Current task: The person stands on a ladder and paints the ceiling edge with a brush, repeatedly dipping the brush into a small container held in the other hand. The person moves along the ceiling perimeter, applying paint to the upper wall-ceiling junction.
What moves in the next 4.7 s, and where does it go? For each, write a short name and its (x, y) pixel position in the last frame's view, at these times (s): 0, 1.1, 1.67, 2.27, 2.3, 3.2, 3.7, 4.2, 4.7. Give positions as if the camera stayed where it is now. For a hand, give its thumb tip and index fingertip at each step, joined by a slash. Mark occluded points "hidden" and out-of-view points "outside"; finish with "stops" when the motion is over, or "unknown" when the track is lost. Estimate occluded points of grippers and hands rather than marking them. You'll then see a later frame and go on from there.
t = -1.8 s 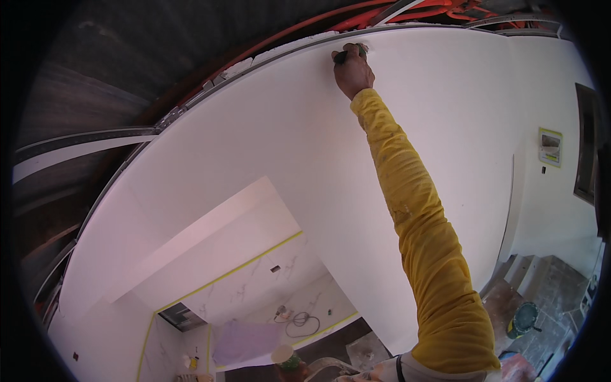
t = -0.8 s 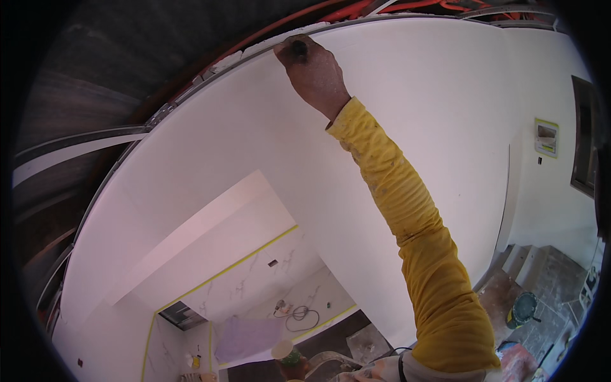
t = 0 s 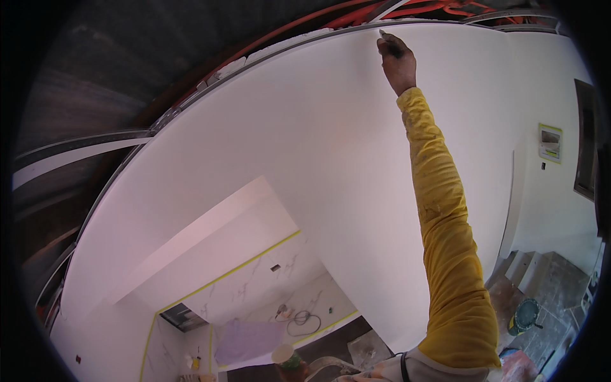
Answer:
green-handled paintbrush: (391, 45) (338, 46) (299, 68) (311, 66) (311, 66) (303, 89) (320, 58) (347, 47) (378, 39)
right hand: (380, 39)/(382, 37) (330, 46)/(339, 51) (297, 70)/(302, 71) (323, 61)/(316, 60) (319, 62)/(312, 62) (301, 91)/(298, 80) (325, 52)/(320, 56) (351, 40)/(347, 46) (381, 31)/(378, 36)

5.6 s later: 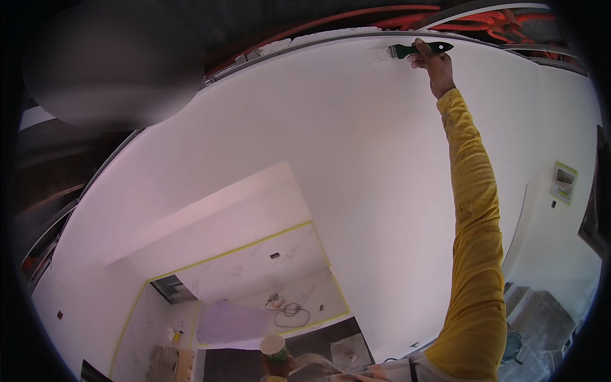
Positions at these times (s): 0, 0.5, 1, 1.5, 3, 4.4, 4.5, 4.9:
green-handled paintbrush: (412, 50) (317, 87) (433, 54) (340, 83) (266, 334) (303, 288) (311, 222) (279, 91)
green paper cup of paint: (274, 348) (273, 348) (274, 349) (274, 348) (289, 349) stops
left hand: (292, 356)/(269, 347) (292, 355)/(269, 346) (291, 355)/(270, 345) (291, 355)/(276, 345) (299, 359)/(276, 349) (302, 359)/(282, 350) stops
right hand: (416, 42)/(412, 49) (322, 85)/(321, 80) (420, 47)/(423, 47) (329, 82)/(339, 81) (266, 331)/(268, 332) (331, 285)/(318, 287) (354, 233)/(336, 224) (297, 110)/(289, 94)

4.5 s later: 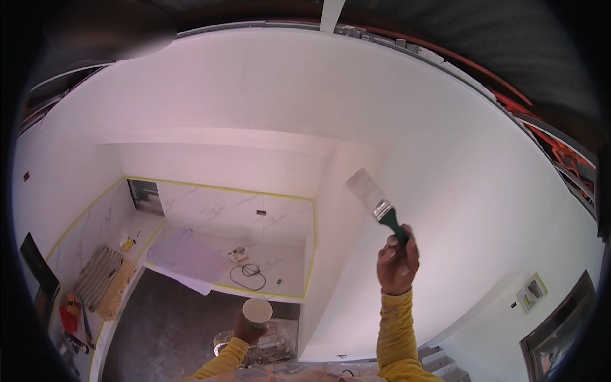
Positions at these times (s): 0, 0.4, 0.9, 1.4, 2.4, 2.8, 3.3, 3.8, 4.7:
green-handled paintbrush: (384, 213) (429, 98) (439, 93) (446, 93) (486, 120) (486, 121) (453, 95) (472, 102) (432, 103)
right hand: (415, 240)/(405, 226) (432, 123)/(436, 108) (459, 100)/(454, 99) (462, 99)/(457, 96) (498, 123)/(495, 121) (495, 120)/(491, 119) (468, 99)/(464, 98) (484, 104)/(482, 104) (426, 121)/(431, 109)

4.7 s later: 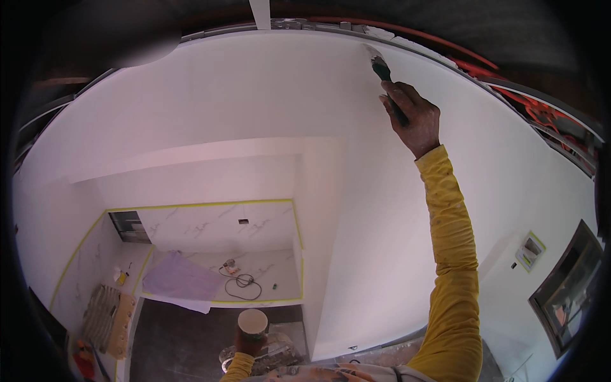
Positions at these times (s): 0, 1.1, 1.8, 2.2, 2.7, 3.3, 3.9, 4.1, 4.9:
green-handled paintbrush: (385, 79) (412, 77) (419, 72) (436, 76) (467, 90) (406, 65) (413, 70) (428, 77) (429, 90)
right hand: (382, 99)/(384, 85) (430, 80)/(426, 78) (431, 72)/(425, 71) (449, 76)/(444, 77) (473, 87)/(470, 87) (424, 66)/(417, 67) (429, 71)/(425, 72) (436, 71)/(432, 73) (421, 80)/(429, 81)

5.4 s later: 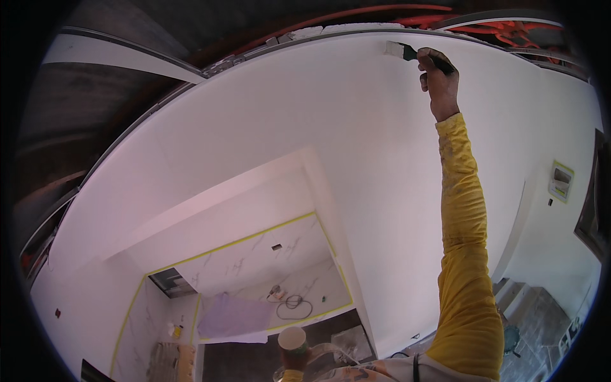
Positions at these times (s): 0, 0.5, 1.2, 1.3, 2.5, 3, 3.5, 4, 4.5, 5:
green-handled paintbrush: (416, 55) (410, 52) (456, 65) (454, 63) (307, 291) (292, 334) (298, 333) (317, 267) (229, 115) (232, 92)
green paper cup of paint: (292, 342) (291, 341) (288, 345) (288, 344) (305, 343) stops
right hand: (419, 52)/(417, 53) (423, 48)/(416, 48) (467, 68)/(462, 67) (464, 67)/(458, 66) (315, 283)/(313, 283) (290, 332)/(292, 330) (302, 329)/(302, 327) (342, 265)/(327, 263) (245, 134)/(229, 124) (241, 91)/(241, 86)

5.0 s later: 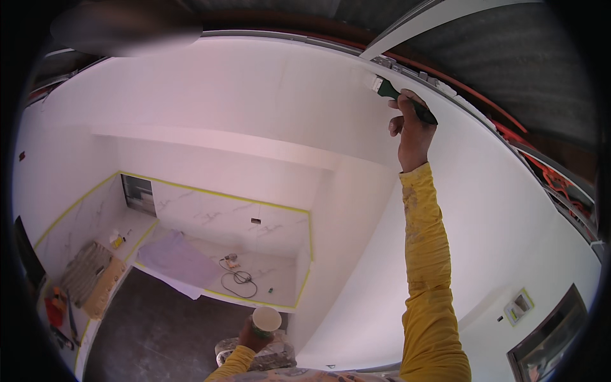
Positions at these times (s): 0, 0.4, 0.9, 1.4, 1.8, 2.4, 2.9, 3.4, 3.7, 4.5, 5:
green-handled paintbrush: (395, 95) (395, 92) (419, 101) (463, 127) (425, 107) (419, 108) (411, 96) (451, 115) (478, 133) (417, 106) (399, 95)
right hand: (406, 102)/(404, 96) (406, 96)/(402, 92) (427, 102)/(424, 99) (466, 125)/(463, 122) (432, 107)/(430, 104) (428, 111)/(427, 107) (419, 97)/(417, 95) (460, 117)/(458, 114) (480, 130)/(479, 128) (430, 109)/(426, 107) (410, 97)/(405, 95)

